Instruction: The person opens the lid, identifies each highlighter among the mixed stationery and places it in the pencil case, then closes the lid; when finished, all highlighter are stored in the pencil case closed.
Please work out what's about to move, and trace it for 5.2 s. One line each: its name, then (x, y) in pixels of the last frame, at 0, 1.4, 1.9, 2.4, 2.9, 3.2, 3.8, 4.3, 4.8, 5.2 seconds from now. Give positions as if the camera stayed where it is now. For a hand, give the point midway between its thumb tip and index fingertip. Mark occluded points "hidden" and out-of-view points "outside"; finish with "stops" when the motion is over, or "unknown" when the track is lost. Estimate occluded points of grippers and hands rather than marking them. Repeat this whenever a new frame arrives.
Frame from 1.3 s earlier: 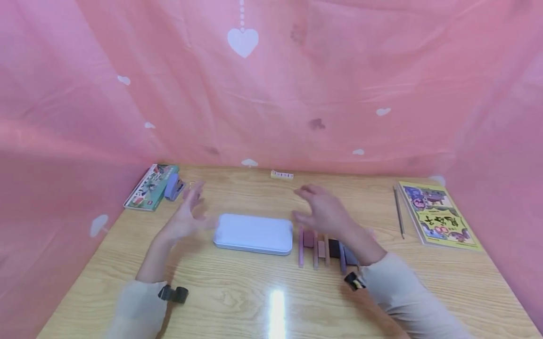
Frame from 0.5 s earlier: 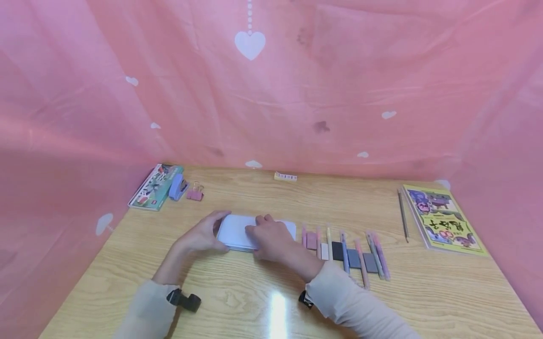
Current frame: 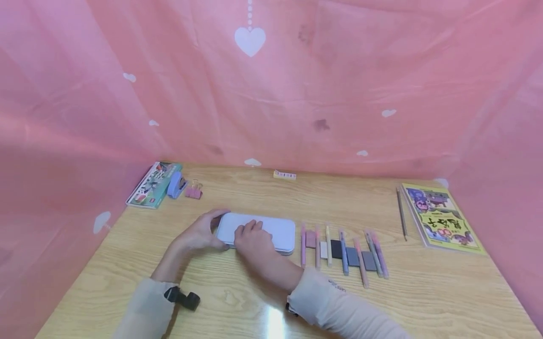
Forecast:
pink highlighter: (303, 245) (303, 245) (303, 245) (303, 245) (301, 238) (310, 211) (260, 208) (248, 215) (246, 224) (244, 229)
right hand: (255, 232) (273, 185) (291, 182) (313, 232) (310, 226) (312, 205) (257, 206) (248, 222) (242, 229) (255, 212)

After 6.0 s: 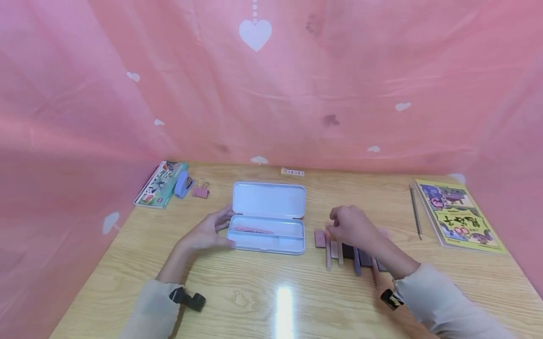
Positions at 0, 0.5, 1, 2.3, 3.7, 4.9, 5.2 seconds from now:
peach highlighter: (328, 248) (325, 246) (329, 236) (257, 221) (255, 227) stops
yellow highlighter: (340, 248) (340, 248) (340, 248) (340, 248) (340, 248) (334, 238) (341, 208)
right hand: (338, 225) (339, 233) (334, 219) (253, 217) (328, 200) (340, 226) (343, 204)

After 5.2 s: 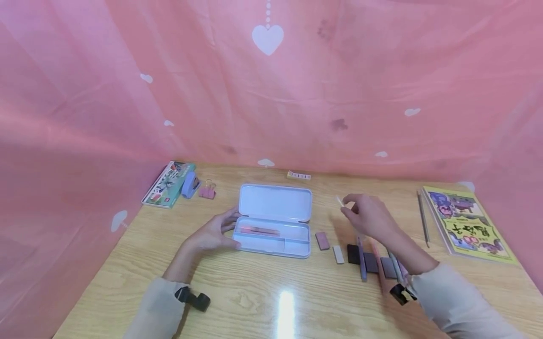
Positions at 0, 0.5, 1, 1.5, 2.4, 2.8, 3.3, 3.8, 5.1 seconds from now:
yellow highlighter: (349, 212) (306, 197) (263, 206) (255, 223) (257, 219) stops
blue highlighter: (361, 259) (361, 259) (361, 259) (361, 259) (361, 259) (361, 259) (361, 259) (362, 252) (269, 206)
right hand: (350, 208) (309, 197) (264, 208) (263, 226) (273, 217) (344, 215) (371, 236) (368, 244) (267, 203)

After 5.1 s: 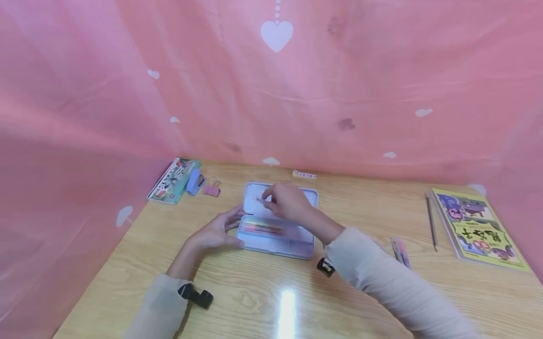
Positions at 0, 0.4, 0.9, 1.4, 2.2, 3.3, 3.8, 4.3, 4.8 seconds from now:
blue highlighter: (274, 206) (269, 217) stops
coral pink highlighter: (386, 267) (386, 267) (386, 267) (386, 267) (386, 267) (389, 235) (327, 215) (292, 226) (285, 233)
right hand: (271, 203) (263, 217) (264, 219) (271, 208) (392, 234) (387, 221) (320, 208) (287, 220) (285, 231)

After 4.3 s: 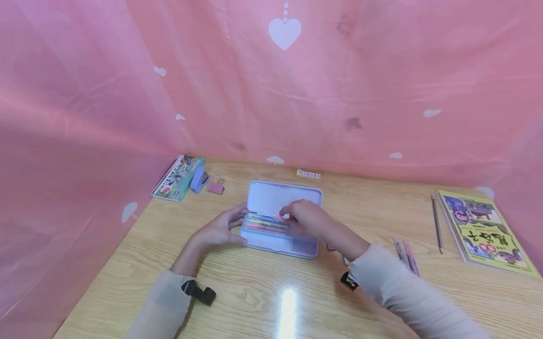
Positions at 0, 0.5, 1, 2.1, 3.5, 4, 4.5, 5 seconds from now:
gray-green highlighter: (400, 251) (400, 251) (400, 251) (409, 262) (304, 219) (291, 228) (287, 228) (292, 229)
right hand: (291, 220) (289, 231) (307, 221) (404, 251) (296, 213) (290, 224) (292, 222) (357, 217)

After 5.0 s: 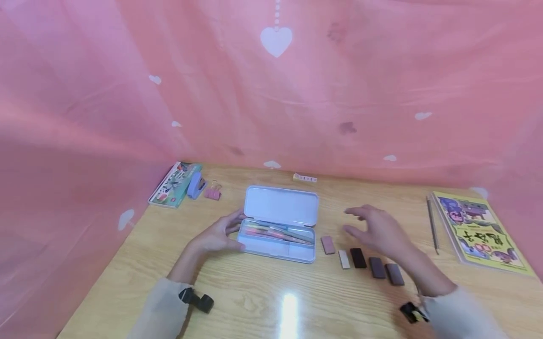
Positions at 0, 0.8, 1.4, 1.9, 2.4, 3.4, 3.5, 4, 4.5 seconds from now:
pink-purple highlighter: (412, 267) (415, 269) (413, 247) (331, 217) (297, 222) (291, 229) (291, 229) (291, 229) hidden
right hand: (352, 221) (415, 249) (405, 234) (323, 210) (290, 215) (305, 210) (314, 201) (325, 201) (308, 236)

